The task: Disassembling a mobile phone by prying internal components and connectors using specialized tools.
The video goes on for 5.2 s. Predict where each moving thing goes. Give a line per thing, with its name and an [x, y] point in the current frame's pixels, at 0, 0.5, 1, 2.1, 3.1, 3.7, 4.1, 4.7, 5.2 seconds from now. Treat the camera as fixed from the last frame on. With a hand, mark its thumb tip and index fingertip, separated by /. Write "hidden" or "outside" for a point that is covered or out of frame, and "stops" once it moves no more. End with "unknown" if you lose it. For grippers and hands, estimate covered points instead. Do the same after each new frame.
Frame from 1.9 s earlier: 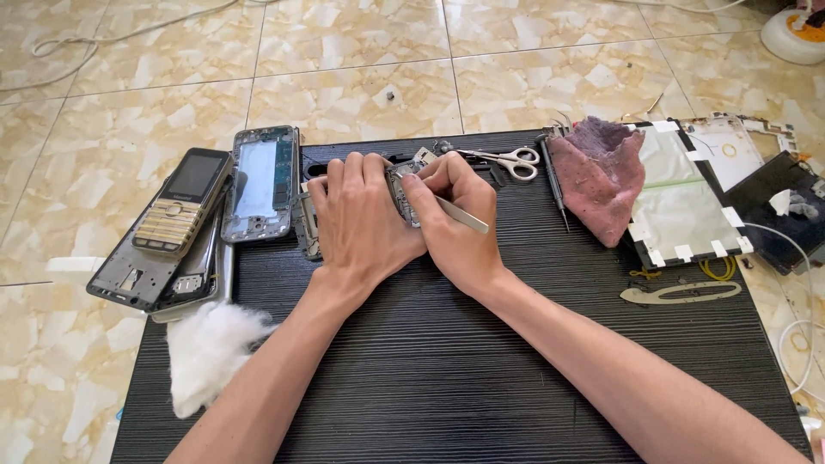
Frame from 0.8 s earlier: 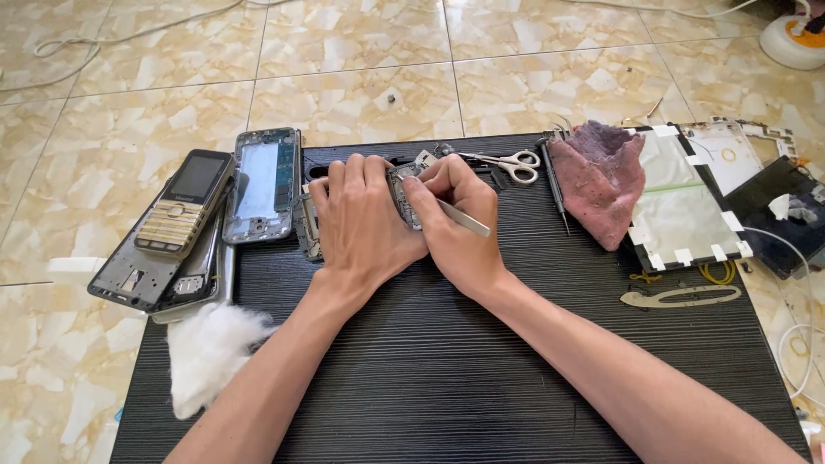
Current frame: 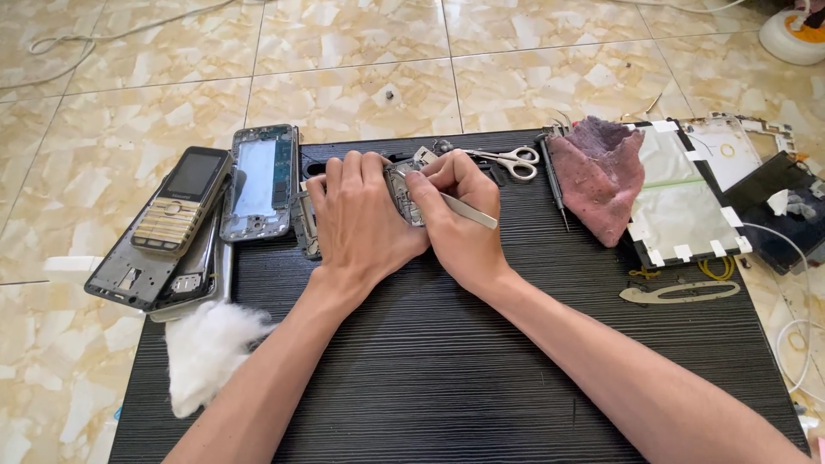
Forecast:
gray metal phone midframe: [401, 195] [387, 178] [340, 196] [346, 196] [385, 153] [385, 200] [380, 213] [394, 195] [411, 215]
flat silver tweezers: [454, 204] [486, 191] [397, 233] [393, 227] [459, 212] [465, 195] [478, 181] [483, 181] [462, 190]
left hand: [424, 209]/[386, 172] [427, 199]/[364, 164] [255, 108]/[347, 135] [273, 157]/[365, 134] [311, 115]/[396, 121] [371, 155]/[377, 150] [382, 171]/[383, 165] [416, 230]/[386, 160] [434, 254]/[410, 184]
right hand: [413, 173]/[425, 197] [460, 144]/[436, 158] [338, 268]/[361, 203] [367, 238]/[360, 195] [424, 170]/[387, 158] [510, 134]/[441, 177] [514, 132]/[452, 169] [445, 180]/[460, 176] [424, 193]/[443, 191]

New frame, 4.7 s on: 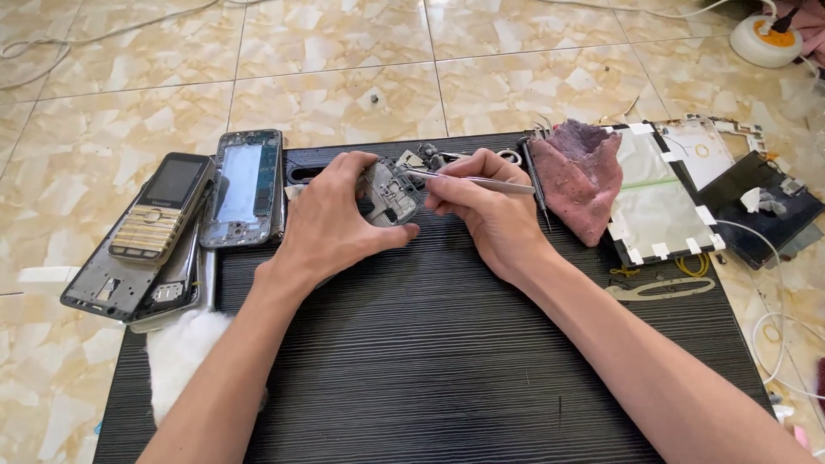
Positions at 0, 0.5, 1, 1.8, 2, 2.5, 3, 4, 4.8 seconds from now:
gray metal phone midframe: [384, 197] [402, 216] [401, 213] [403, 222] [404, 226] [405, 227] [404, 226] [395, 218] [386, 197]
flat silver tweezers: [472, 182] [452, 192] [452, 187] [447, 189] [457, 185] [447, 192] [451, 190] [450, 197] [490, 177]
left hand: [407, 231]/[375, 163] [425, 255]/[400, 186] [422, 250]/[394, 184] [421, 262]/[397, 197] [420, 264]/[398, 200] [423, 266]/[398, 201] [422, 258]/[397, 199] [403, 255]/[395, 212] [403, 225]/[328, 118]
right hand: [435, 181]/[450, 178] [414, 194]/[433, 192] [412, 189]/[429, 191] [409, 198]/[424, 193] [414, 198]/[427, 191] [410, 202]/[425, 195] [411, 198]/[425, 193] [414, 195]/[421, 195] [447, 178]/[456, 171]

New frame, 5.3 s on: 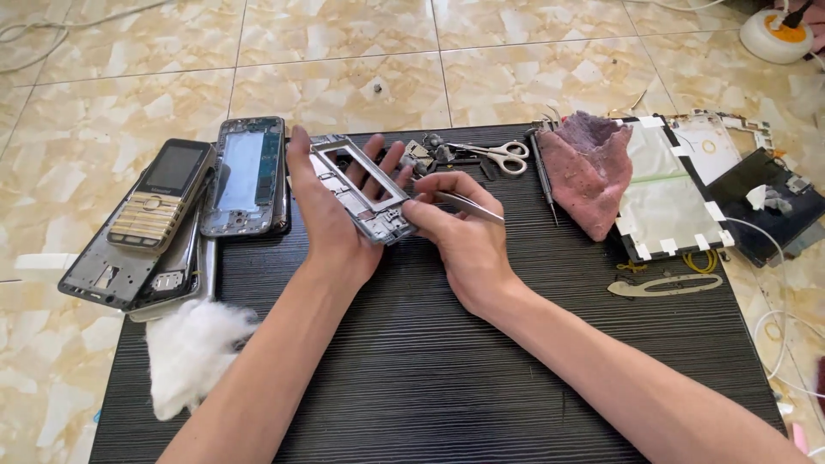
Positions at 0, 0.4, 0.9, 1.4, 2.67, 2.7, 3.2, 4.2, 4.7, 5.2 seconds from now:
gray metal phone midframe: [358, 189] [344, 196] [335, 193] stops
flat silver tweezers: [458, 202] [446, 209] [432, 228] [436, 228] [436, 222] [437, 221] [438, 221] [433, 233] stops
left hand: [296, 128]/[338, 141] [264, 128]/[336, 152] [305, 138]/[287, 125] [322, 146]/[292, 127] [327, 151]/[298, 128] [328, 151]/[298, 128] [326, 150]/[299, 128] [329, 154]/[302, 129] stops
right hand: [401, 205]/[415, 185] [417, 194]/[409, 196] [407, 222]/[412, 226] [410, 223]/[414, 231] [411, 221]/[414, 223] [411, 221]/[413, 223] [415, 228]/[417, 216] [407, 225]/[423, 240] [411, 224]/[429, 241] [409, 218]/[428, 235]

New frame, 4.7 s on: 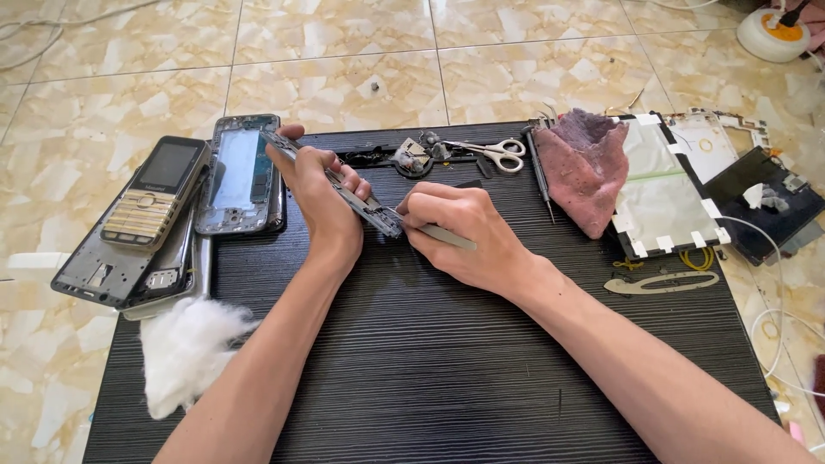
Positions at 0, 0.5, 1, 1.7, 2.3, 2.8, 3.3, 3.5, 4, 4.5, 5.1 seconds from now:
flat silver tweezers: [432, 231] [433, 225] [433, 230] [432, 228] [433, 227] [436, 222] [439, 223] [436, 227] [434, 225] [438, 226] [442, 214]
right hand: [410, 221]/[428, 239] [408, 216]/[428, 233] [410, 221]/[423, 240] [408, 220]/[422, 237] [407, 219]/[424, 235] [415, 215]/[426, 227] [415, 215]/[425, 230] [415, 218]/[421, 231] [418, 219]/[423, 232] [416, 213]/[422, 233] [417, 213]/[423, 217]

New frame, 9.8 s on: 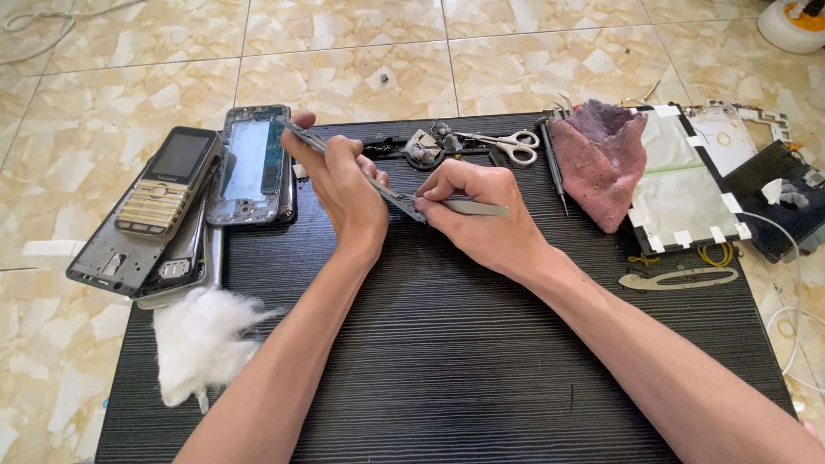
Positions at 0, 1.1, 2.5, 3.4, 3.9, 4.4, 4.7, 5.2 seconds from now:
gray metal phone midframe: [362, 175] [362, 174] [361, 174] [362, 175] [363, 174] [364, 174] [368, 175] [385, 186]
left hand: [354, 141]/[317, 111] [356, 141]/[321, 109] [353, 142]/[319, 109] [353, 143]/[317, 109] [355, 144]/[319, 110] [357, 136]/[316, 105] [372, 149]/[311, 100] [380, 151]/[307, 89]

